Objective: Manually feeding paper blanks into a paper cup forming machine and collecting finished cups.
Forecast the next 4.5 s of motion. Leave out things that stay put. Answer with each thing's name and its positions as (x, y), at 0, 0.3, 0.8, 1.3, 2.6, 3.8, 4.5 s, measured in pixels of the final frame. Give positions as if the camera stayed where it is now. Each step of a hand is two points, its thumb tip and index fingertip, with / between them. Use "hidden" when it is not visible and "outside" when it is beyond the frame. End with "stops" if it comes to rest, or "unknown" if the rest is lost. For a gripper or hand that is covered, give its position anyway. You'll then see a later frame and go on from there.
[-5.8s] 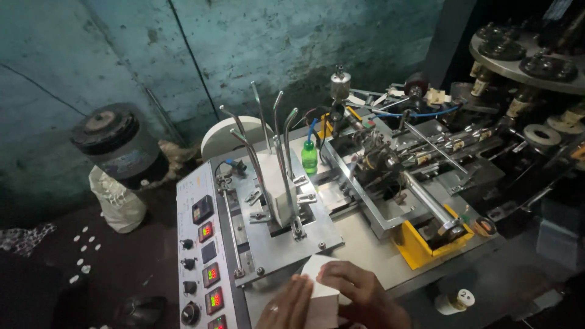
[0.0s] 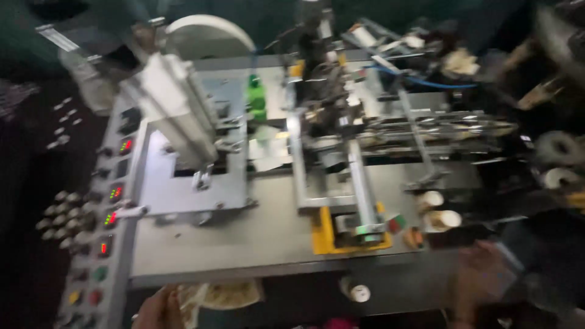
thick stack of printed cup blanks: (230, 294) (230, 294) (248, 285) (279, 316) (281, 220) (271, 214) (271, 214)
left hand: (163, 299)/(160, 291) (212, 295)/(203, 296) (242, 286)/(249, 288) (280, 306)/(280, 307) (275, 220)/(286, 218) (193, 247)/(187, 199) (190, 254)/(195, 219)
right hand: (468, 248)/(477, 246) (370, 291)/(369, 280) (264, 296)/(268, 295) (303, 322)/(306, 309) (296, 245)/(303, 208) (229, 260)/(243, 224) (187, 266)/(193, 238)

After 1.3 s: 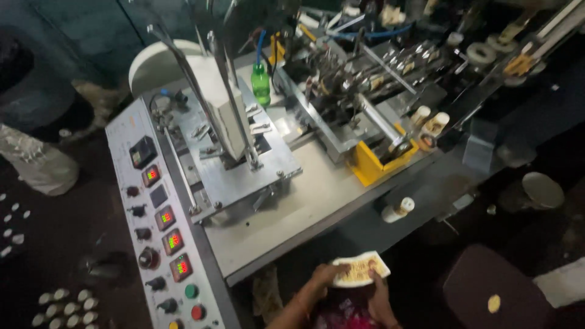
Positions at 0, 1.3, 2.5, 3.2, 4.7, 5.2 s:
thick stack of printed cup blanks: (358, 270) (341, 177) (337, 173) stops
thin bunch of printed cup blanks: hidden hidden (245, 168) (235, 170) (238, 179) (239, 189)
left hand: (349, 268)/(346, 271) (333, 182)/(334, 182) (289, 223)/(266, 184) (284, 234)/(271, 205) (268, 218)/(259, 208) (229, 233)/(204, 213)
right hand: (371, 272)/(366, 264) (356, 196)/(342, 169) (319, 224)/(317, 189) (291, 242)/(282, 218) (286, 222)/(277, 209) (281, 224)/(278, 212)

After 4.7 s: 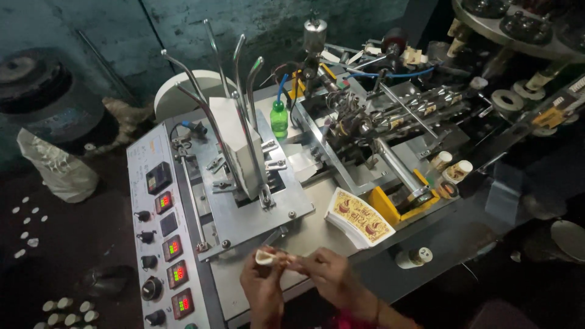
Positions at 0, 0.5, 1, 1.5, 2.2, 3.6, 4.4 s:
thin bunch of printed cup blanks: hidden hidden hidden (304, 273) (277, 253) (258, 263) hidden
thin bunch of printed cup blanks: hidden hidden hidden hidden hidden (268, 274) (262, 260)
left hand: (284, 264)/(274, 251) (244, 283)/(219, 257) (279, 273)/(273, 258) (312, 295)/(297, 253) (260, 277)/(226, 239) (300, 290)/(291, 255) (224, 281)/(205, 253)
right hand: (304, 272)/(296, 258) (297, 271)/(295, 259) (366, 236)/(373, 217) (317, 296)/(303, 270) (291, 277)/(284, 257) (311, 298)/(302, 278) (298, 268)/(295, 256)

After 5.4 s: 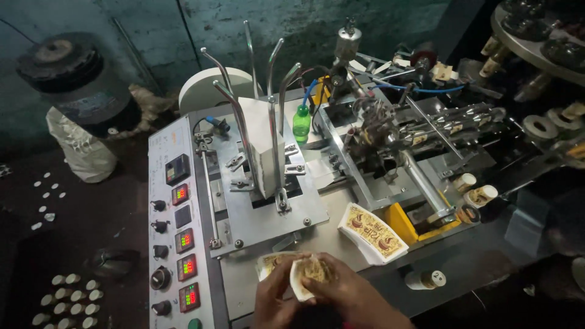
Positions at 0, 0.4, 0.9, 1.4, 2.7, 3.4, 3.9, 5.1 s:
thin bunch of printed cup blanks: (309, 276) (281, 254) (288, 262) (294, 268) hidden hidden hidden hidden
thin bunch of printed cup blanks: hidden hidden hidden (371, 229) (299, 255) (314, 255) stops
thin bunch of printed cup blanks: hidden hidden hidden hidden (357, 263) (347, 264) (383, 245) (326, 270)
left hand: (314, 295)/(303, 255) (289, 266)/(277, 246) (246, 278)/(212, 238) (272, 271)/(262, 251) (276, 273)/(247, 236) (268, 268)/(256, 248) (265, 267)/(259, 253) (326, 297)/(318, 257)
right hand: (323, 301)/(310, 280) (305, 267)/(296, 249) (308, 279)/(301, 262) (372, 248)/(379, 233) (306, 279)/(301, 258) (352, 292)/(354, 276) (382, 274)/(390, 256) (332, 308)/(325, 271)

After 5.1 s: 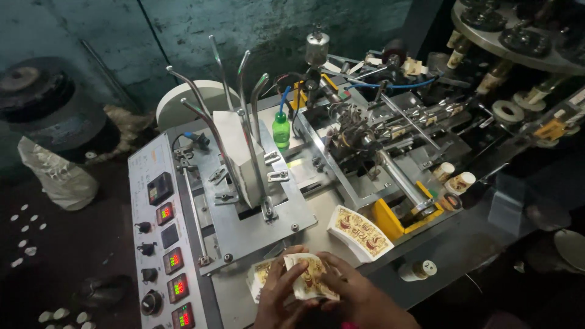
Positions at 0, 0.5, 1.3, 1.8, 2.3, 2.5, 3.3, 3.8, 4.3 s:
thin bunch of printed cup blanks: (311, 277) (289, 277) (279, 268) (279, 268) (279, 268) hidden hidden hidden hidden
thin bunch of printed cup blanks: hidden hidden hidden (342, 235) (289, 289) (276, 284) (263, 278) stops
thin bunch of printed cup blanks: hidden hidden hidden hidden hidden hidden hidden (353, 226) (296, 273)
left hand: (318, 302)/(305, 263) (291, 285)/(283, 264) (251, 288)/(216, 258) (290, 278)/(283, 255) (296, 302)/(284, 276) (284, 286)/(270, 266) (246, 284)/(218, 260) (266, 275)/(257, 259) (290, 289)/(283, 251)
right hand: (325, 312)/(314, 276) (311, 288)/(302, 266) (340, 256)/(344, 244) (355, 256)/(362, 226) (309, 308)/(298, 297) (303, 296)/(292, 283) (334, 257)/(335, 246) (359, 246)/(365, 229) (300, 275)/(295, 258)

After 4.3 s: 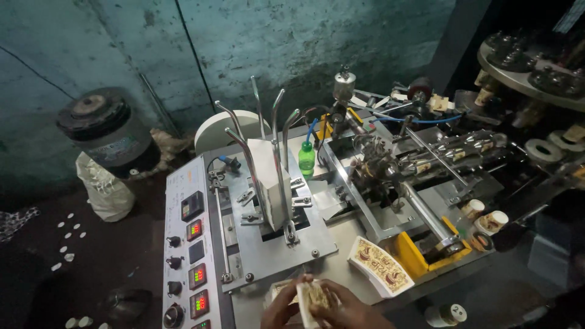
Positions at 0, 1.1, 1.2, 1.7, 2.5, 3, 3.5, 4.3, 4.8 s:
thin bunch of printed cup blanks: (316, 302) (301, 293) (305, 294) (305, 294) hidden hidden hidden hidden hidden
thin bunch of printed cup blanks: hidden hidden hidden (375, 261) outside (290, 308) (292, 311) (292, 311) hidden
thin bunch of printed cup blanks: hidden hidden hidden hidden hidden hidden (375, 258) (318, 297) (309, 292)
left hand: (309, 318)/(304, 278) (267, 310)/(238, 277) (269, 307)/(247, 278) (286, 297)/(280, 281) (302, 313)/(295, 290) (287, 302)/(262, 269) (249, 296)/(237, 277) (317, 313)/(298, 266) (300, 302)/(288, 270)
right hand: (320, 305)/(315, 287) (324, 307)/(321, 291) (353, 290)/(353, 278) (382, 280)/(387, 267) (322, 326)/(315, 309) (313, 304)/(305, 278) (362, 283)/(362, 266) (336, 313)/(328, 282) (323, 315)/(313, 295)

